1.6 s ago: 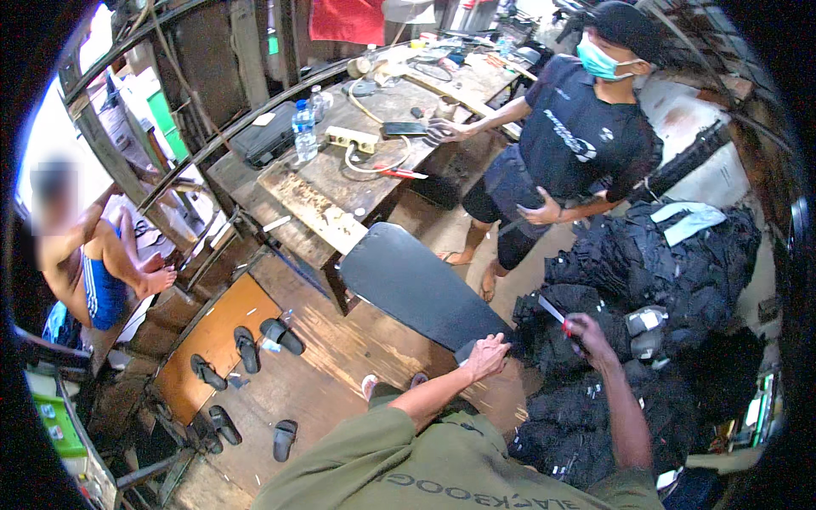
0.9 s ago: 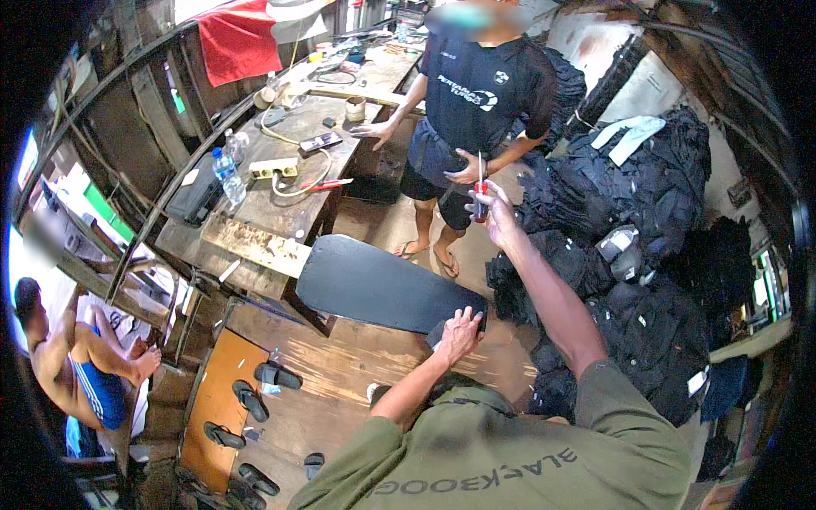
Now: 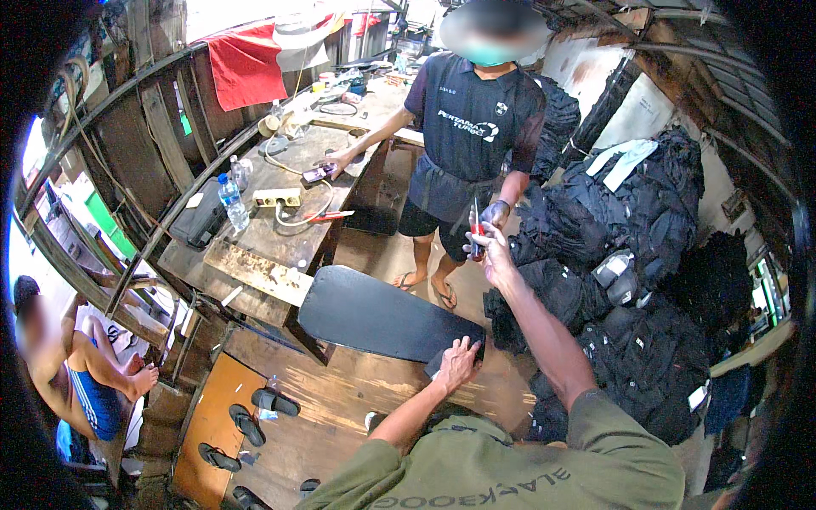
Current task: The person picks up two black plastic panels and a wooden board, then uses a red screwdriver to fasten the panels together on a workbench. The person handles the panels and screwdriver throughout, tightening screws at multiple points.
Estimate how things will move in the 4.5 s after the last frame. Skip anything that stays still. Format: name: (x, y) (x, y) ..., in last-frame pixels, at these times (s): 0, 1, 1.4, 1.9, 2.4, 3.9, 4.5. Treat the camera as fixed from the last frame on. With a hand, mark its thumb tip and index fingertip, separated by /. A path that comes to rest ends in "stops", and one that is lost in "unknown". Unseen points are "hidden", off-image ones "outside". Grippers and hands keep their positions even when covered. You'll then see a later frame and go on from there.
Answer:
red-handled bladed tool: (476, 229) (548, 262) (548, 262) hidden hidden hidden hidden
small dark gray sanding pad: (436, 365) (453, 341) (477, 331) (490, 331) (520, 423) (424, 420) (505, 404)
left hand: (479, 363)/(478, 341) (423, 322)/(440, 321) (469, 336)/(463, 330) (479, 338)/(474, 333) (462, 321)/(461, 312) (554, 434)/(555, 430) (540, 440)/(544, 440)
right hand: (475, 232)/(481, 221) (455, 338)/(454, 330) (479, 332)/(475, 327) (490, 331)/(484, 327) (523, 416)/(523, 418) (434, 418)/(416, 418) (515, 400)/(501, 400)

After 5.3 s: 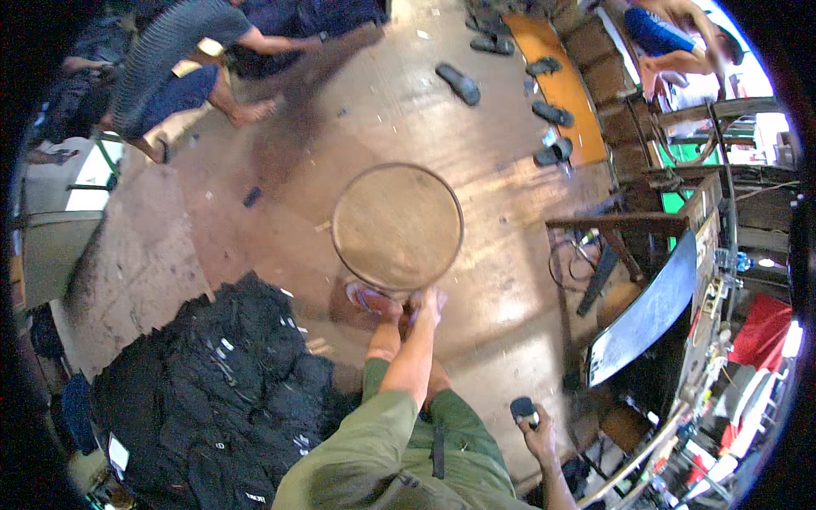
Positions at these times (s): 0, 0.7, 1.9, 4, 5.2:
small dark gray sanding pad: (524, 409) (479, 337) hidden (123, 69) hidden
round brown drum stool: (398, 227) (393, 200) stops
left hand: (428, 282)/(427, 281) (215, 334)/(195, 305) unknown
right hand: (520, 419)/(527, 407) (479, 352)/(487, 329) (332, 279)/(328, 260) (119, 73)/(127, 64) unknown

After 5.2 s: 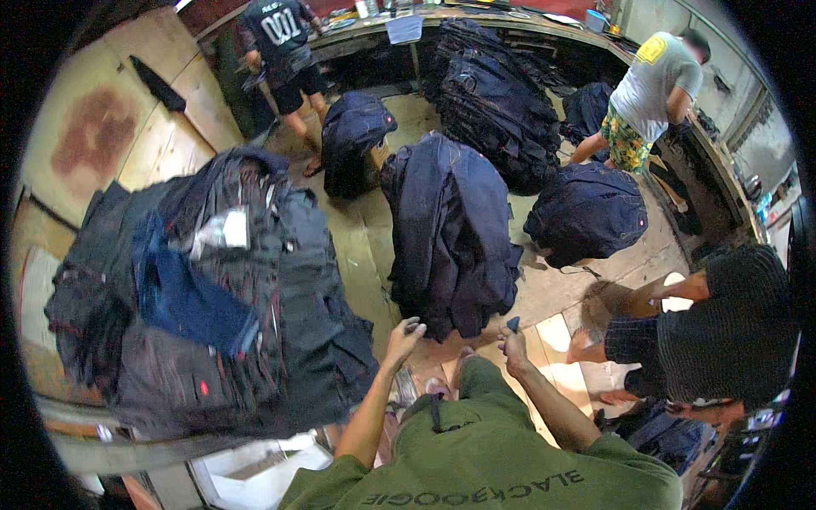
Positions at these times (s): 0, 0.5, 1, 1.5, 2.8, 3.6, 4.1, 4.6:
small dark gray sanding pad: (513, 325) (473, 214) (467, 200) hidden hidden hidden hidden hidden
bundle of dark blue jeans: (449, 229) (449, 229) (454, 230) (452, 259) (532, 468) outside outside outside
left hand: (425, 326)/(418, 317) (365, 228)/(361, 235) (395, 171)/(398, 185) (415, 192)/(413, 192) (526, 461)/(585, 471) outside unknown
right hand: (499, 325)/(502, 324) (464, 208)/(479, 214) (465, 192)/(475, 203) (468, 255)/(479, 243) (461, 468)/(477, 483) outside outside unknown

